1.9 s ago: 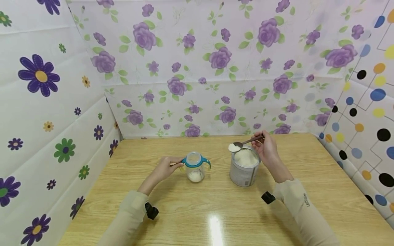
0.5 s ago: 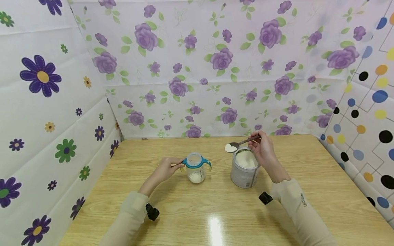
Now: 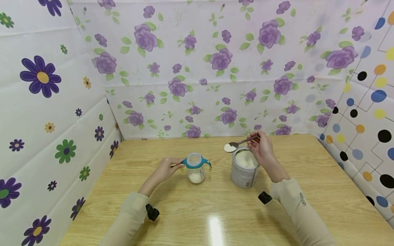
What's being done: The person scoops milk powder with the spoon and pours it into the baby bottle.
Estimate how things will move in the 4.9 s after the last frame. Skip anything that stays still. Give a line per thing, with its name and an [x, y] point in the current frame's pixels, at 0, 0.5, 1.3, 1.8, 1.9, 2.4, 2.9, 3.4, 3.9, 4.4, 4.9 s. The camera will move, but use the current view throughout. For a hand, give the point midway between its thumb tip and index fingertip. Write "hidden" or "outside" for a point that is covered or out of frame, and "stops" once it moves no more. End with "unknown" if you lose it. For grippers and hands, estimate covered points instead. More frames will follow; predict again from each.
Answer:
dark brown spoon: [240, 143] [240, 143] [236, 143] [234, 143] [234, 143] [231, 142] [229, 142] [228, 143] [226, 142] [225, 143] [223, 143]
right hand: [251, 132] [250, 133] [246, 133] [244, 133] [244, 133] [241, 133] [240, 133] [238, 133] [237, 133] [235, 133] [233, 134]

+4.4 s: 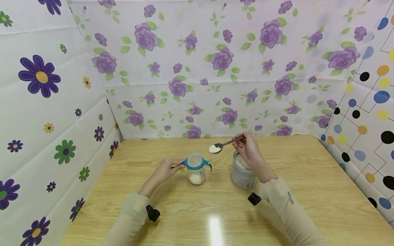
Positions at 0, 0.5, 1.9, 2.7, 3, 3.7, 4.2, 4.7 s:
dark brown spoon: [226, 143] [224, 143] [217, 146] [211, 147] [209, 149] [203, 152] [201, 155] [200, 155]
right hand: [236, 134] [234, 134] [226, 136] [220, 137] [216, 138] [205, 144] [199, 151] [199, 156]

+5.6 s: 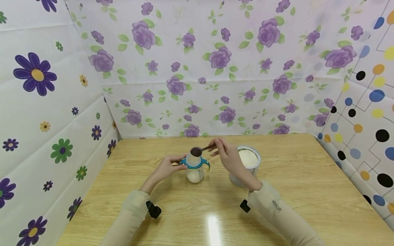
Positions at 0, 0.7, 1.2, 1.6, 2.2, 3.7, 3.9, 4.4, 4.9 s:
dark brown spoon: [205, 149] [209, 146] [211, 147] [212, 148] [214, 149] [225, 147] [226, 148] [230, 147] [233, 146]
right hand: [209, 142] [217, 137] [220, 137] [221, 138] [223, 138] [234, 136] [236, 136] [239, 136] [243, 135]

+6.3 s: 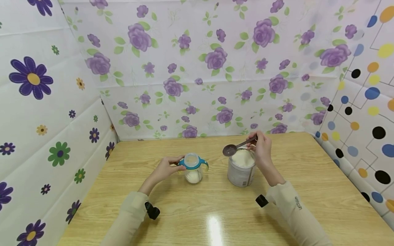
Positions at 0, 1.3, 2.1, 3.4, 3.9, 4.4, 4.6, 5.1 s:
dark brown spoon: [240, 145] [247, 143] [250, 143] [242, 148] [239, 150] [244, 149] [246, 149] [250, 149]
right hand: [250, 134] [258, 132] [260, 130] [241, 138] [240, 140] [249, 137] [253, 136] [259, 137]

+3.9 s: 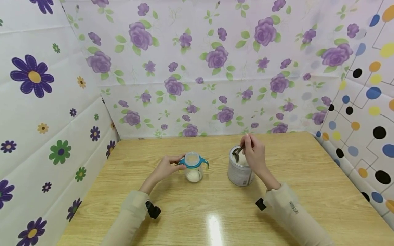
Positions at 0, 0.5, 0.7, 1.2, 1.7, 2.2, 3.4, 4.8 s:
dark brown spoon: [240, 150] [245, 149] [247, 149] [250, 148] [250, 148] [250, 146] [247, 143] [238, 143]
right hand: [241, 139] [250, 136] [253, 136] [259, 136] [259, 136] [259, 135] [257, 132] [249, 132]

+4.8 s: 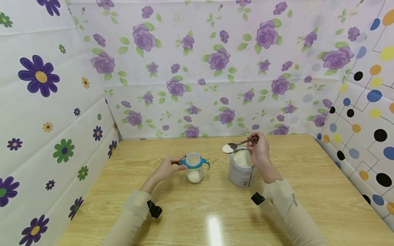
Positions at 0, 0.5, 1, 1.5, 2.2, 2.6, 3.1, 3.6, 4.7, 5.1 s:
dark brown spoon: [239, 143] [237, 144] [234, 144] [232, 144] [227, 145] [225, 144] [223, 144] [220, 145] [215, 147] [213, 147]
right hand: [250, 133] [248, 134] [245, 134] [242, 134] [238, 134] [236, 135] [234, 135] [231, 136] [225, 138] [224, 138]

